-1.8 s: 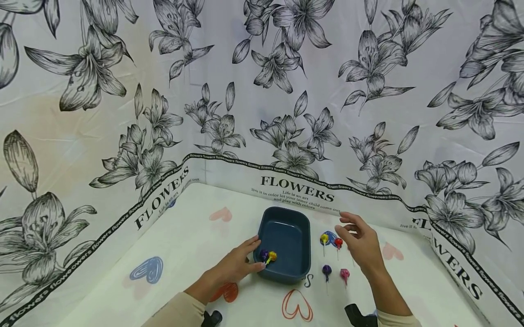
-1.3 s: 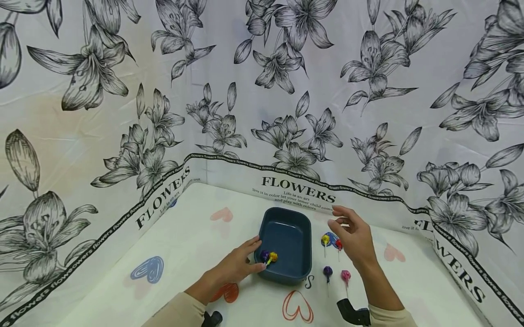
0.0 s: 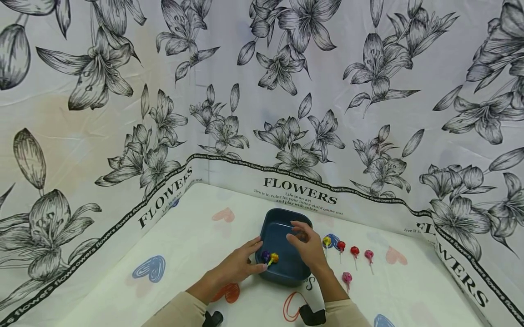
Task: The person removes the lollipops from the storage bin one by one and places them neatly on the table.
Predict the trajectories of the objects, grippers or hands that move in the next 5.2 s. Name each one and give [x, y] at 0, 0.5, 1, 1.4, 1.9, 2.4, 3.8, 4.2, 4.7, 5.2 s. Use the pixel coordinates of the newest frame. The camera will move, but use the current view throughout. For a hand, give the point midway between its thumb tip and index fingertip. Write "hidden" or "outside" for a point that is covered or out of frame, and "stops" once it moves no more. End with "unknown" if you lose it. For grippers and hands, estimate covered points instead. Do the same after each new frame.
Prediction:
yellow lollipop: [273, 259] [273, 259] [273, 259] [274, 258] [274, 258] [278, 250] [320, 232] [346, 233] [375, 241] [377, 251]
right hand: [284, 230] [273, 238] [266, 248] [262, 256] [265, 255] [271, 248] [313, 228] [340, 229] [369, 237] [372, 249]

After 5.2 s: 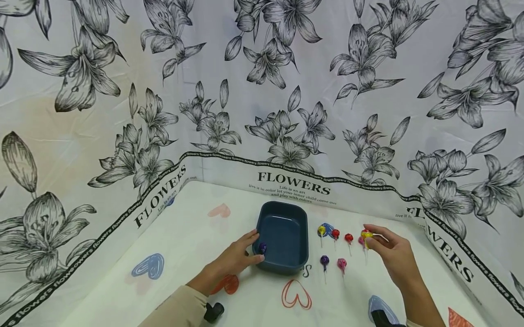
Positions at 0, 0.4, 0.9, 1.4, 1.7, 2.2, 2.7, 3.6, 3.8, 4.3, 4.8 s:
yellow lollipop: [366, 236] [363, 252] [357, 263] [356, 269] stops
right hand: [362, 235] [358, 249] [352, 262] [350, 267] [350, 268] [354, 261] [362, 239] [322, 222] [307, 220] [283, 216] [267, 220]

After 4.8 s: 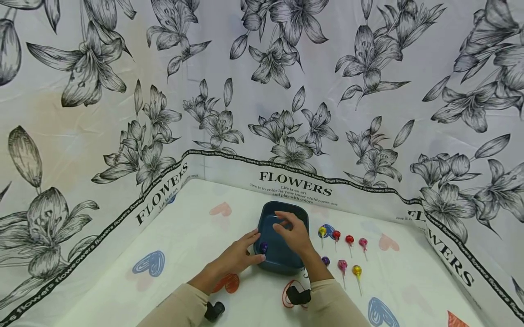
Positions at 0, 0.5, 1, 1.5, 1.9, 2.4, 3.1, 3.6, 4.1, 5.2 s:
purple lollipop: [263, 248] [263, 248] [263, 248] [264, 245] [270, 237] [282, 223] [300, 213] [328, 212] [356, 215] [391, 234]
right hand: [269, 220] [262, 227] [256, 240] [254, 246] [260, 236] [273, 220] [295, 212] [325, 211] [356, 215] [390, 232]

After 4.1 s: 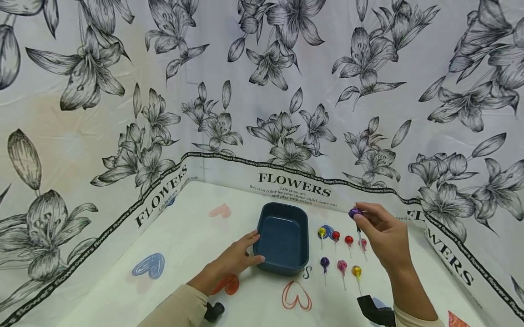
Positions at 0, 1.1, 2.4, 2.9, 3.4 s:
purple lollipop: [354, 214] [388, 234] [372, 272] [373, 276] [372, 276]
right hand: [353, 214] [388, 232] [367, 269] [367, 274] [367, 275]

